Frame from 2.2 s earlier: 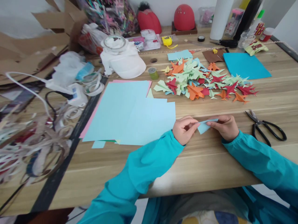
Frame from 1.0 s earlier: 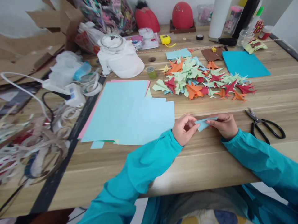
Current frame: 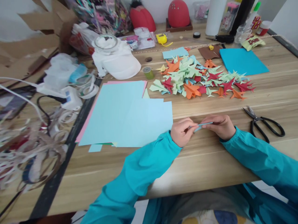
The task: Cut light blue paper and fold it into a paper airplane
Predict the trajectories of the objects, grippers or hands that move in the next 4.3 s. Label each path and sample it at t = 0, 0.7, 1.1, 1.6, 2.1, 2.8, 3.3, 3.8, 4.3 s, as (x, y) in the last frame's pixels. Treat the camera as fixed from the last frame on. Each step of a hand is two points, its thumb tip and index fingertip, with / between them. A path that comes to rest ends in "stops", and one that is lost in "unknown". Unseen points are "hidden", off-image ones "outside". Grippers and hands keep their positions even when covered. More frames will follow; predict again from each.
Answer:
small light blue folded paper: (202, 126) (201, 133) (200, 135) (202, 131) (201, 127) (202, 126) (202, 123) (205, 115) (211, 117)
left hand: (199, 127)/(199, 129) (200, 131)/(200, 135) (201, 132)/(200, 136) (201, 128)/(191, 133) (201, 129)/(188, 133) (199, 125)/(190, 135) (198, 124)/(185, 133) (208, 119)/(206, 117) (216, 120)/(204, 114)
right hand: (203, 128)/(201, 125) (203, 131)/(200, 133) (202, 131)/(202, 133) (204, 124)/(206, 125) (202, 129)/(203, 125) (205, 123)/(208, 124) (207, 117)/(209, 122) (208, 113)/(205, 116) (214, 109)/(209, 111)

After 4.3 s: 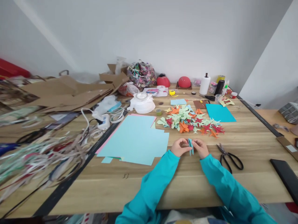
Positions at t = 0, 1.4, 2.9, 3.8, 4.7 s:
small light blue folded paper: (190, 146) (183, 146) (181, 144) stops
left hand: (192, 148)/(187, 144) (183, 139)/(183, 140) (181, 137)/(182, 137) stops
right hand: (192, 141)/(191, 142) (186, 141)/(184, 138) (182, 141)/(186, 144) (185, 141)/(185, 142) (183, 139)/(186, 143)

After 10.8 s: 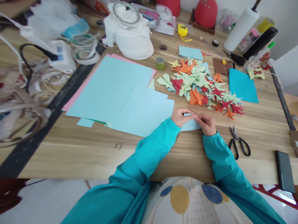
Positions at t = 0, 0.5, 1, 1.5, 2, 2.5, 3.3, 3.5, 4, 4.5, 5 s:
right hand: (195, 118)/(195, 121) (195, 117)/(200, 124) (198, 116)/(204, 124) (194, 120)/(196, 124) (194, 119)/(197, 124) (193, 120)/(195, 124) (190, 122)/(194, 126) (190, 122)/(195, 127) (191, 122)/(199, 129) (190, 122)/(197, 129) (196, 118)/(198, 127)

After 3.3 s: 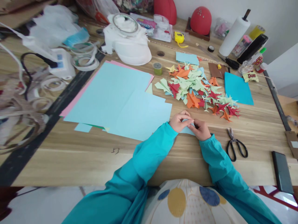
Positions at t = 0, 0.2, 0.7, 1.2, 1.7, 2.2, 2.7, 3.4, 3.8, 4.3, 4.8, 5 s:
small light blue folded paper: (188, 129) (187, 129) (187, 129) (186, 127) (188, 123) (189, 122) (192, 126) stops
left hand: (195, 121)/(194, 122) (195, 121)/(194, 122) (196, 124)/(194, 124) (195, 120)/(191, 121) (194, 119)/(190, 119) (194, 119)/(190, 120) (195, 127)/(190, 126) (195, 124)/(192, 123) (195, 125)/(192, 125) (196, 128)/(194, 122) (193, 120)/(192, 119) (191, 119)/(190, 116)
right hand: (187, 125)/(192, 129) (188, 125)/(192, 130) (188, 125)/(196, 131) (188, 125)/(194, 132) (192, 121)/(195, 130) (197, 118)/(193, 126) (194, 120)/(193, 123) (193, 121)/(193, 122) (192, 123)/(194, 124) (194, 121)/(195, 122) stops

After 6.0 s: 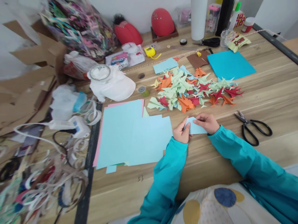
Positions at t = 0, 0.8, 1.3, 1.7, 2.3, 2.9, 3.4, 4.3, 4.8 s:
small light blue folded paper: (195, 126) (197, 127) (197, 130) (196, 130) (197, 131) (197, 132) (198, 133) (200, 127) (200, 127)
left hand: (190, 123)/(190, 117) (193, 127)/(195, 120) (194, 126)/(189, 117) (193, 125)/(192, 123) (194, 126)/(194, 127) (195, 127)/(195, 128) (196, 128)/(194, 132) (192, 125)/(192, 128) (188, 124)/(189, 125)
right hand: (192, 122)/(195, 122) (193, 122)/(194, 122) (193, 123)/(194, 122) (193, 123)/(194, 123) (192, 125)/(195, 124) (192, 126)/(195, 126) (192, 126)/(197, 127) (197, 117)/(204, 119) (198, 117)/(204, 119)

